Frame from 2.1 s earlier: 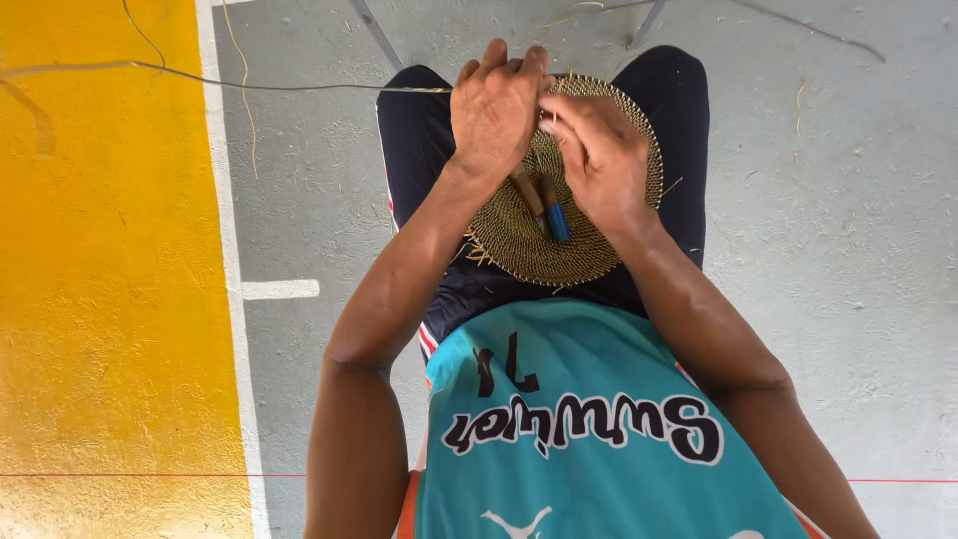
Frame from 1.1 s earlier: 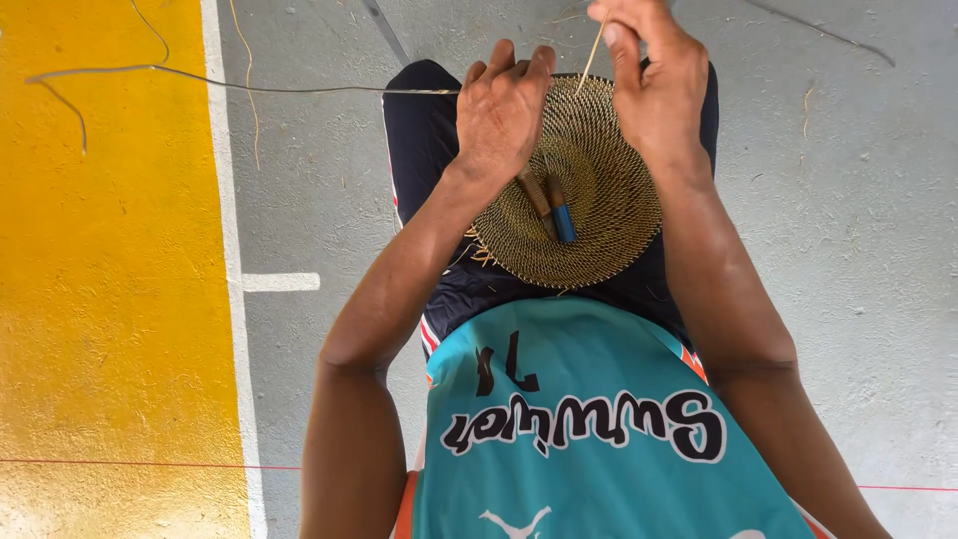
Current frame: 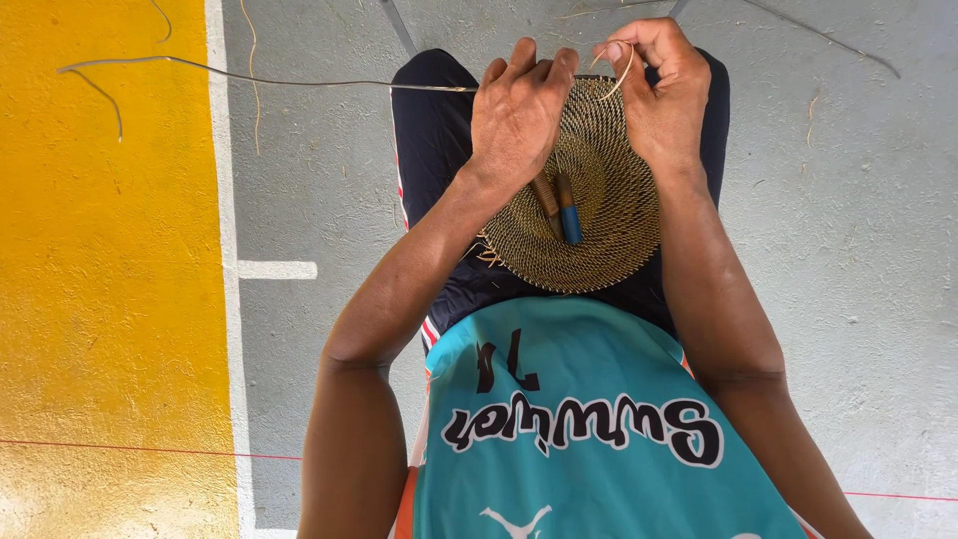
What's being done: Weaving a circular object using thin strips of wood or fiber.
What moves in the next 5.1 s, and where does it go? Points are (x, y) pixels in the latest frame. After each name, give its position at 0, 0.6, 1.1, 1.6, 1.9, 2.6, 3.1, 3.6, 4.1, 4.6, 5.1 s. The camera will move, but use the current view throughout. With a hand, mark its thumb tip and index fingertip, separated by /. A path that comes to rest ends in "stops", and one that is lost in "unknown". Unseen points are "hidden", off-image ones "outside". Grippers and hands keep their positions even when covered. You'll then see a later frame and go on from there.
short pale weaving strip: (629, 57) (620, 64) (621, 59) (598, 125) (622, 92) (613, 69) (603, 75) (588, 87) (591, 113) (605, 65) (598, 82)
long dark core strand: (284, 82) (285, 85) (285, 85) (289, 91) (301, 106) (284, 86) (283, 84) (285, 83) (292, 100) stops
left hand: (549, 84)/(562, 55) (552, 84)/(565, 57) (563, 75)/(560, 64) (571, 83)/(553, 69) (564, 84)/(557, 71) (544, 92)/(563, 63) (544, 92)/(559, 68) (555, 86)/(558, 63) (554, 87)/(550, 76) (541, 92)/(558, 55) (538, 92)/(556, 62)
right hand: (612, 42)/(615, 42) (601, 53)/(595, 65) (582, 89)/(590, 87) (569, 170)/(568, 162) (618, 71)/(632, 55) (595, 53)/(596, 51) (598, 78)/(588, 46) (583, 103)/(578, 110) (608, 101)/(612, 100) (587, 50)/(587, 36) (579, 71)/(583, 70)

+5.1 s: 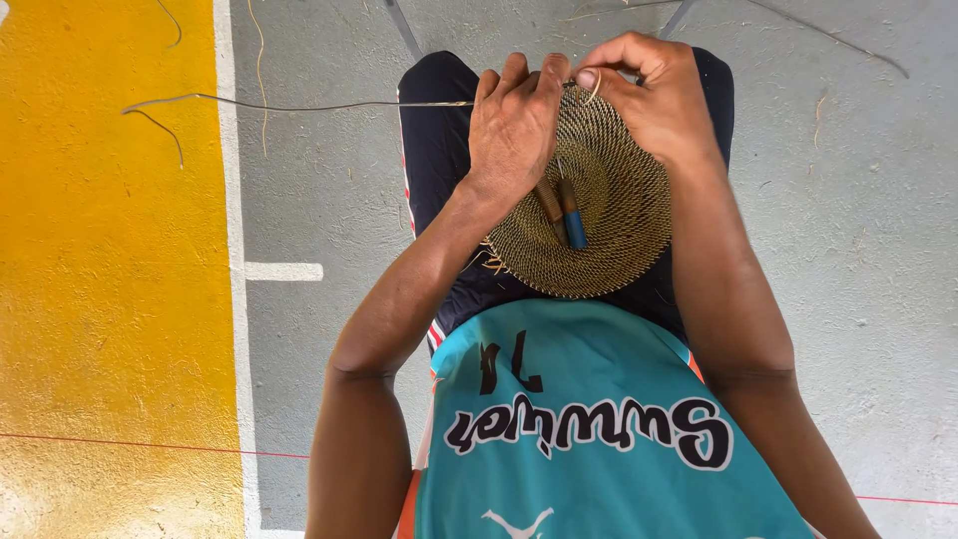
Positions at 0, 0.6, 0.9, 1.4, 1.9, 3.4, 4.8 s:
short pale weaving strip: (596, 82) (583, 85) (582, 69) (588, 120) (620, 137) (620, 137) (676, 90)
long dark core strand: (299, 108) (297, 118) (299, 121) (290, 102) (291, 83) (308, 120) (324, 80)
left hand: (539, 94)/(557, 64) (535, 101)/(557, 70) (539, 101)/(556, 72) (564, 96)/(562, 82) (554, 101)/(566, 80) (596, 107)/(588, 86) (600, 100)/(625, 83)
right hand: (580, 72)/(584, 71) (569, 111)/(578, 72) (564, 96)/(567, 86) (605, 127)/(601, 128) (619, 107)/(635, 83) (633, 117)/(648, 114) (664, 70)/(671, 57)

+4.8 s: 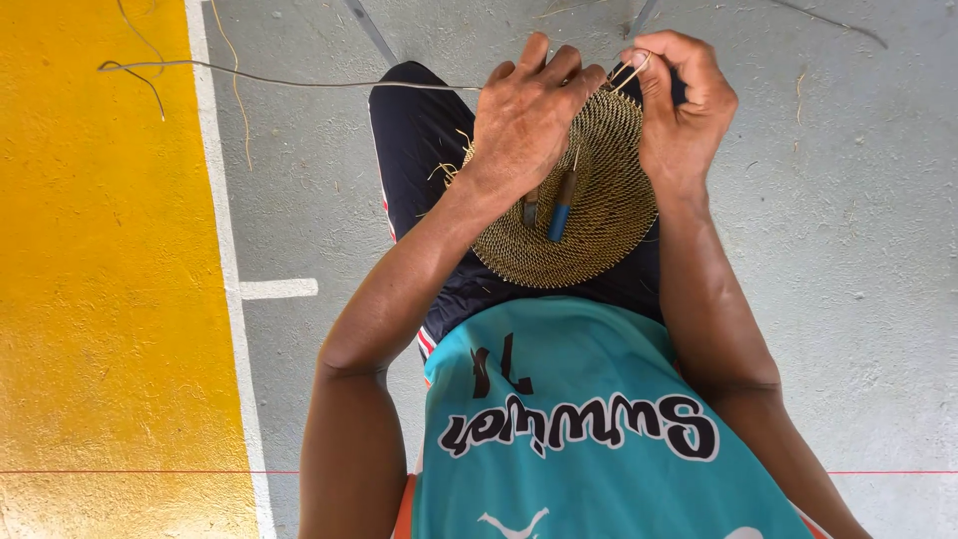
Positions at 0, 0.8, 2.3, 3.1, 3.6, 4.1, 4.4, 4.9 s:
short pale weaving strip: (635, 69) (632, 79) (572, 130) (589, 70) (591, 56) (590, 59) (600, 53) (588, 64)
left hand: (571, 89)/(595, 71) (567, 91)/(597, 68) (555, 69)/(571, 44) (553, 80)/(566, 55) (548, 79)/(563, 41) (548, 79)/(564, 49) (547, 84)/(583, 42) (554, 75)/(580, 22)
right hand: (631, 55)/(638, 42) (625, 65)/(631, 56) (576, 144)/(591, 147) (596, 35)/(615, 15) (595, 42)/(596, 30) (591, 49)/(590, 40) (591, 61)/(582, 39) (577, 77)/(579, 63)

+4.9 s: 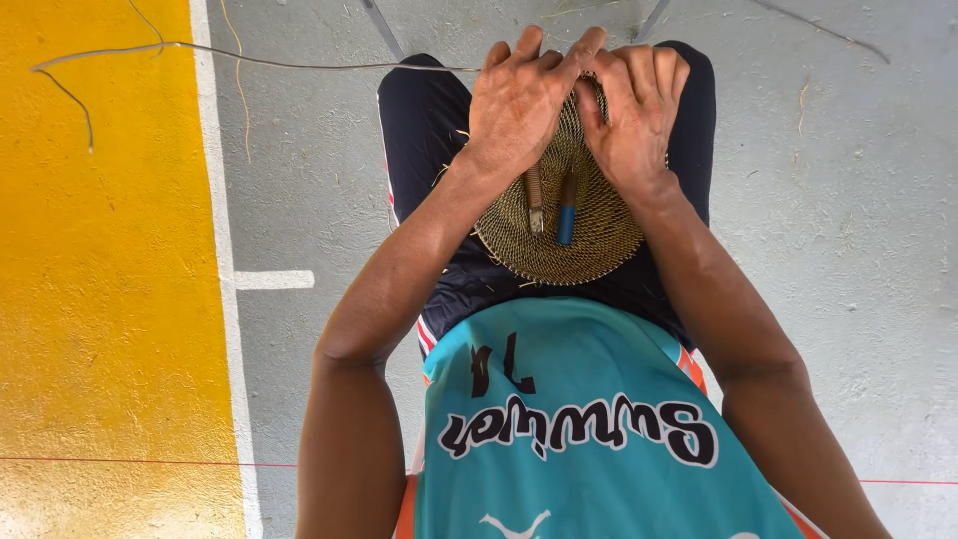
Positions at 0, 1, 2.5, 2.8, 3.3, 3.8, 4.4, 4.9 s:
round woven basket: (566, 177) (568, 182) (572, 186) (567, 177) (569, 174) (567, 180) (566, 184) (554, 200)
short pale weaving strip: (604, 64) (582, 83) hidden hidden hidden (575, 85) (572, 56) (567, 68)
long dark core strand: (292, 66) (287, 76) (285, 71) (287, 73) (287, 65) (280, 59) (289, 70) (322, 25)
left hand: (564, 76)/(593, 24) (557, 81)/(567, 58) (561, 94)/(591, 53) (552, 81)/(574, 47) (548, 81)/(563, 37) (555, 79)/(560, 55) (567, 76)/(552, 48) (544, 100)/(543, 72)
right hand: (588, 79)/(590, 64) (589, 62)/(599, 60) (592, 67)/(590, 60) (609, 78)/(608, 55) (576, 116)/(581, 111) (578, 82)/(582, 77) (583, 58)/(583, 55) (561, 102)/(575, 92)

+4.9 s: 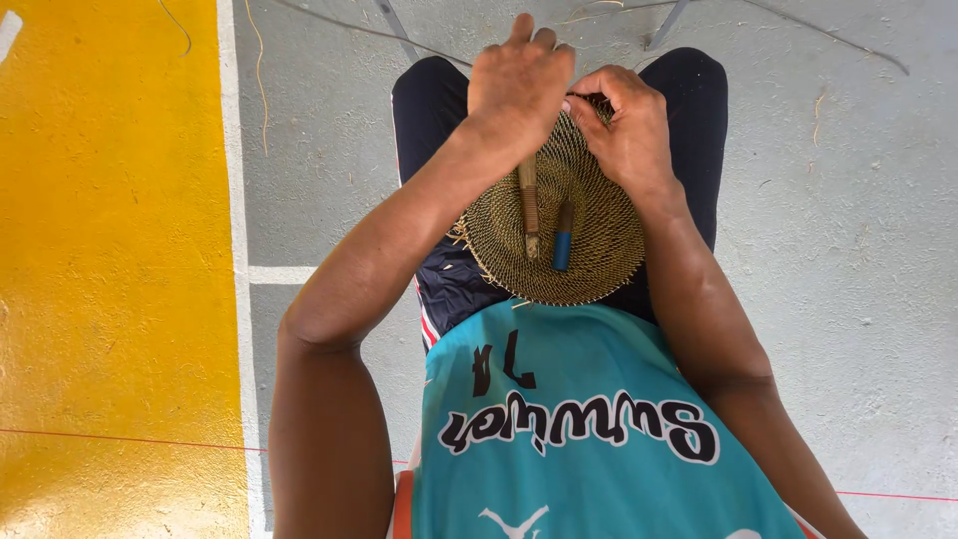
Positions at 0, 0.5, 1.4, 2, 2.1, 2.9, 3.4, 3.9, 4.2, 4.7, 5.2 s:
round woven basket: (557, 198) (563, 200) (565, 161) (572, 153) (573, 156) (570, 159) (573, 163) (581, 165) (582, 169) (570, 153) (553, 162)
blue-handled awl: (563, 237) (563, 237) (555, 200) (568, 134) (567, 132) (565, 135) (560, 130) (561, 122) (557, 119) (497, 88) (497, 88)
wooden-handled knife: (528, 207) (528, 207) (528, 207) (528, 207) (528, 207) (528, 207) (528, 207) (528, 207) (528, 207) (528, 207) (518, 165)
short pale weaving strip: (569, 66) (564, 77) (570, 33) stops
long dark core strand: (337, 22) (302, 65) (301, 51) (330, 38) (329, 37) (327, 41) (331, 40) (329, 39) (328, 47) (306, 70) (297, 70)
left hand: (548, 100)/(549, 73) (554, 95)/(548, 92) (550, 60)/(544, 53) (555, 50)/(545, 46) (557, 47)/(553, 45) (554, 58)/(557, 49) (556, 74)/(558, 54) (569, 85)/(567, 52) (567, 87)/(567, 62) (525, 63)/(535, 56) (508, 64)/(518, 56)
right hand: (565, 102)/(579, 92) (577, 90)/(580, 91) (549, 196)/(559, 166) (567, 126)/(566, 93) (570, 120)/(565, 89) (573, 123)/(561, 93) (565, 125)/(559, 93) (568, 121)/(563, 92) (569, 122)/(563, 89) (588, 130)/(582, 113) (530, 200)/(548, 183)

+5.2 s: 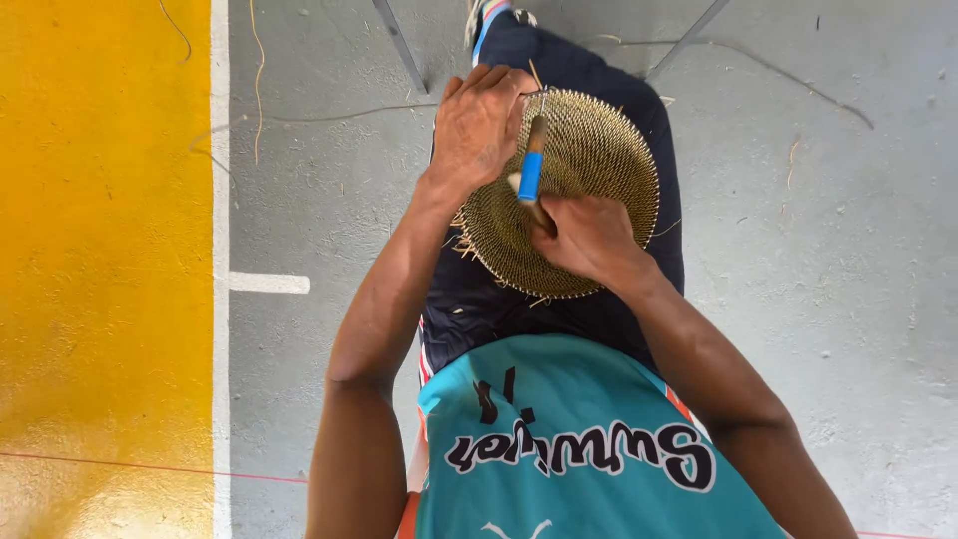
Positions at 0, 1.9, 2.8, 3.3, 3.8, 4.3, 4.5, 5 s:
round woven basket: (557, 192) (569, 171) (562, 130) stops
wooden-handled knife: (537, 214) hidden (672, 249) (781, 256) (832, 217) (905, 218) stops
long pale fiber strip: hidden hidden (575, 117) (611, 148) (616, 112) (660, 141) (671, 163) (676, 209)
long dark core strand: (322, 118) (395, 77) stops
left hand: (516, 96)/(526, 89) (517, 111)/(511, 101) (547, 44)/(549, 52) unknown
right hand: (532, 227)/(550, 210) outside (618, 199)/(611, 190) (703, 228)/(696, 220) (683, 173)/(670, 181) (751, 160)/(721, 172) (701, 184)/(685, 178) (688, 205)/(705, 180)

